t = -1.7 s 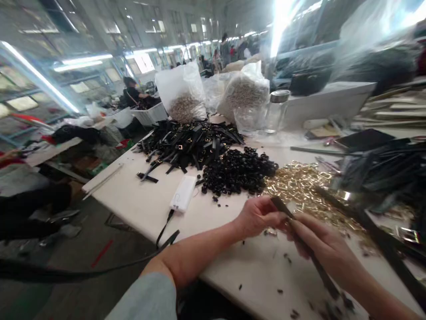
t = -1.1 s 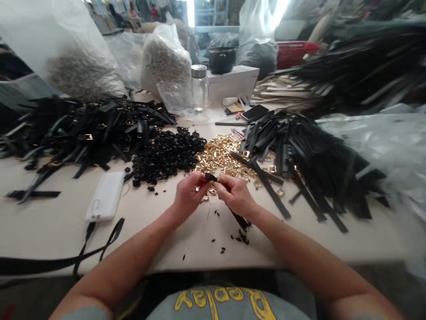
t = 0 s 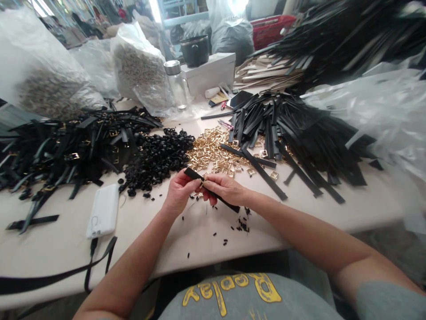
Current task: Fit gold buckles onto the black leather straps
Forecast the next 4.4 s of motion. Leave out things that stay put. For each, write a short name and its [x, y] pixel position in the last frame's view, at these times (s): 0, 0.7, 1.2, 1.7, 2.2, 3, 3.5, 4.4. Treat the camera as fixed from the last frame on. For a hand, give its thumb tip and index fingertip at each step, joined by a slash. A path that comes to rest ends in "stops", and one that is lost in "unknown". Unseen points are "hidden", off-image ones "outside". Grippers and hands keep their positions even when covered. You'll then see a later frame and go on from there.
black leather strap: [212, 191] [210, 181] [206, 181] [207, 180] [205, 181] [202, 176] [208, 178] [209, 186]
left hand: [201, 179]/[197, 180] [201, 180]/[195, 179] [200, 177]/[194, 178] [200, 177]/[198, 177] [197, 176]/[193, 176] [203, 178]/[198, 179] [201, 179]/[202, 173] [202, 190]/[200, 185]
right hand: [201, 183]/[201, 193] [206, 182]/[214, 190] [203, 182]/[208, 187] [207, 181]/[214, 191] [206, 184]/[207, 192] [205, 181]/[210, 189] [204, 181]/[210, 189] [204, 189]/[215, 194]

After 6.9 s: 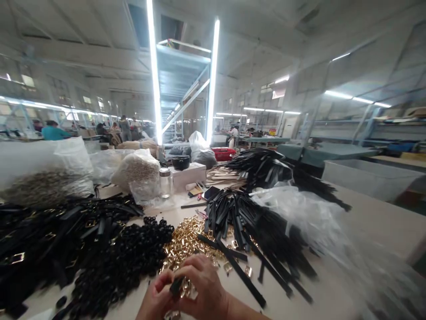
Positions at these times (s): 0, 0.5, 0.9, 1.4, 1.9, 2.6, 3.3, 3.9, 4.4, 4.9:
black leather strap: [177, 285] [181, 270] [180, 266] [186, 258] [180, 244] [160, 266] [169, 260] [165, 261] stops
gold buckle: [177, 285] [176, 279] [176, 274] [177, 285] [180, 272] hidden hidden hidden hidden hidden
left hand: [180, 285]/[173, 288] [181, 284]/[175, 286] [178, 283]/[171, 282] [178, 289]/[172, 290] [184, 278]/[179, 287] [179, 280]/[178, 279] [119, 269]/[117, 269] [132, 276]/[130, 269] [109, 287]/[106, 289] outside
right hand: [173, 302]/[179, 279] [179, 275]/[182, 279] [185, 260]/[181, 277] [183, 269]/[183, 272] [178, 276]/[171, 274] [178, 290]/[173, 303] [181, 280]/[186, 291] [180, 283]/[183, 294] stops

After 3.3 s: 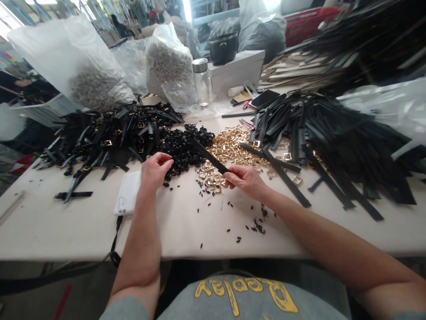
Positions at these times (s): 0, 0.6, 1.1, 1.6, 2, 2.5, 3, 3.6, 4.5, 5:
black leather strap: [212, 160] [209, 160] [207, 162] [209, 161] [209, 159] [211, 153] [209, 158] [212, 166] [206, 156] [202, 162]
black keeper loop: hidden hidden hidden [164, 182] [178, 168] [213, 169] [219, 172] [219, 177] [219, 173] [218, 171]
left hand: [174, 160]/[172, 159] [184, 165]/[182, 161] [170, 169]/[169, 169] [163, 186]/[164, 185] [183, 172]/[174, 175] [216, 170]/[211, 172] [217, 174]/[214, 169] [218, 175]/[214, 173] [216, 168]/[212, 169] [218, 171]/[214, 166]

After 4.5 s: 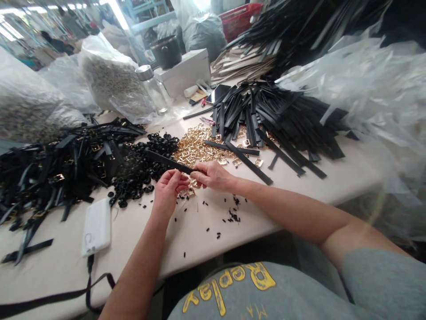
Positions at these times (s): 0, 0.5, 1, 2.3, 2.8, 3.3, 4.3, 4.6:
black leather strap: [170, 163] [168, 170] [167, 174] [166, 171] [172, 177] [172, 176] [170, 176] [172, 166]
left hand: [181, 172]/[181, 174] [185, 174]/[182, 170] [183, 174]/[183, 174] [186, 182]/[185, 172] [190, 184]/[192, 179] [184, 174]/[183, 175] [190, 178]/[187, 176] [185, 176]/[187, 172]
right hand: [192, 175]/[194, 180] [192, 177]/[194, 182] [193, 177]/[199, 182] [190, 179]/[199, 186] [193, 185]/[201, 190] [195, 181]/[199, 185] [191, 182]/[197, 188] [190, 176]/[197, 183]

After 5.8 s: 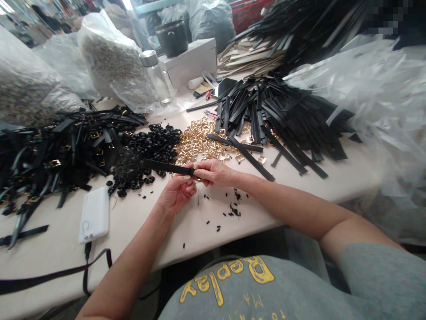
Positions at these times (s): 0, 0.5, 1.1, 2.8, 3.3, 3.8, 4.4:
black leather strap: [170, 168] [186, 164] [10, 237] stops
black leather strap: [252, 158] [252, 158] [252, 158] [252, 158] [252, 158] [252, 158] [239, 150]
left hand: [190, 178]/[192, 163] [191, 165]/[194, 164] [18, 195]/[29, 191] unknown
right hand: [192, 173]/[196, 179] [198, 170]/[198, 173] [203, 172]/[203, 172] [199, 168]/[200, 171] [198, 170]/[199, 172] [199, 162]/[200, 163] [220, 143]/[219, 142]

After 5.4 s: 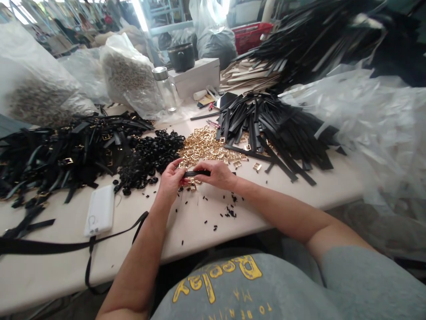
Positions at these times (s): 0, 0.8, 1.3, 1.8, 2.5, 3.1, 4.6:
black leather strap: [202, 173] [203, 167] [211, 172] [214, 173] [217, 172] [218, 171] [222, 170]
black keeper loop: hidden hidden hidden hidden [154, 176] [168, 164] [198, 169]
left hand: [188, 167]/[183, 160] [183, 172]/[186, 178] [189, 170]/[188, 175] [194, 169]/[193, 178] [155, 180]/[155, 179] [167, 166]/[168, 162] [200, 173]/[196, 171]
right hand: [195, 177]/[194, 173] [200, 169]/[202, 170] [194, 176]/[194, 171] [196, 176]/[197, 175] [198, 174]/[200, 175] [197, 173]/[199, 173] [196, 169]/[192, 158]

